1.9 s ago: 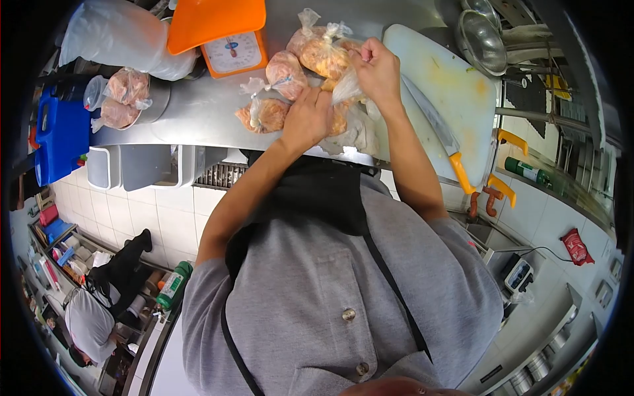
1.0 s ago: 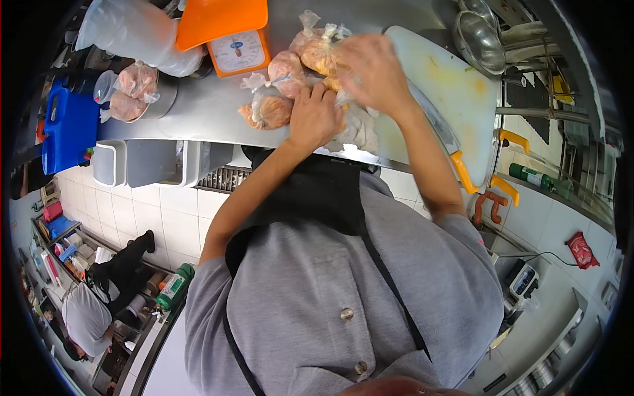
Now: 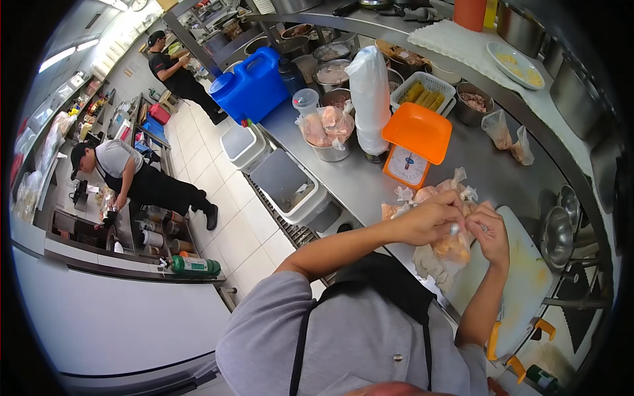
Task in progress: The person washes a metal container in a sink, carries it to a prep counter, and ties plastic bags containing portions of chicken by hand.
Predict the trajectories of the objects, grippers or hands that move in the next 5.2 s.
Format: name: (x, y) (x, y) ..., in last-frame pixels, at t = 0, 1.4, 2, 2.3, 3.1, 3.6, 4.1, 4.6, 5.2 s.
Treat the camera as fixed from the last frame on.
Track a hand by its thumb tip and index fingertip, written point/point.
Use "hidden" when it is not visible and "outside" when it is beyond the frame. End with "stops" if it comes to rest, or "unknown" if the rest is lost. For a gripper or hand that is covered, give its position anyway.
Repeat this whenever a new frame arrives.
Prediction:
clear plastic bag of chicken: (453, 245) (425, 248) stops
clear plastic bag of chicken: (497, 130) hidden (488, 124) (491, 146) (461, 219) (454, 231) (477, 202) (453, 220) (446, 232)
left hand: (454, 227)/(461, 227) (432, 232)/(436, 230) (428, 219)/(430, 209) (428, 211)/(429, 198) (449, 228)/(452, 221) (449, 229)/(457, 224) (464, 227)/(470, 221) (449, 204)/(451, 200) (446, 224)/(450, 214)
right hand: (465, 229)/(466, 226) (435, 245)/(435, 235) (491, 127)/(492, 113) (504, 137)/(504, 127) (487, 203)/(482, 202) (463, 232)/(464, 225) (456, 256)/(449, 263) (453, 218)/(458, 210) (453, 227)/(457, 224)

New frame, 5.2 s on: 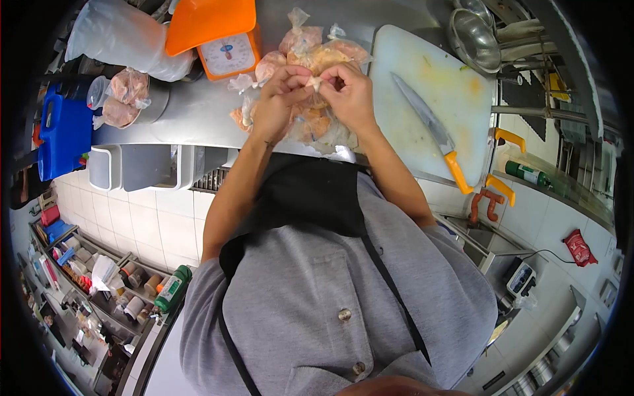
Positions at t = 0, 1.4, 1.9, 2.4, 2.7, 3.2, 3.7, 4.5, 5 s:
clear plastic bag of chicken: hidden (351, 36) (333, 60) (316, 72) (326, 61) (335, 100) (316, 83) (310, 92) (316, 94)
left hand: (310, 87)/(308, 72) (364, 45)/(325, 5) (326, 83)/(316, 69) (316, 80)/(315, 59) (315, 75)/(323, 61) (319, 102)/(325, 94) (296, 61)/(305, 57) (298, 73)/(302, 67) (303, 73)/(309, 66)
right hand: (322, 83)/(327, 78) outside (339, 13)/(335, 17) (328, 65)/(310, 48) (358, 80)/(356, 89) (316, 72)/(305, 72) (315, 56)/(307, 54) (314, 86)/(309, 78) (309, 83)/(308, 74)

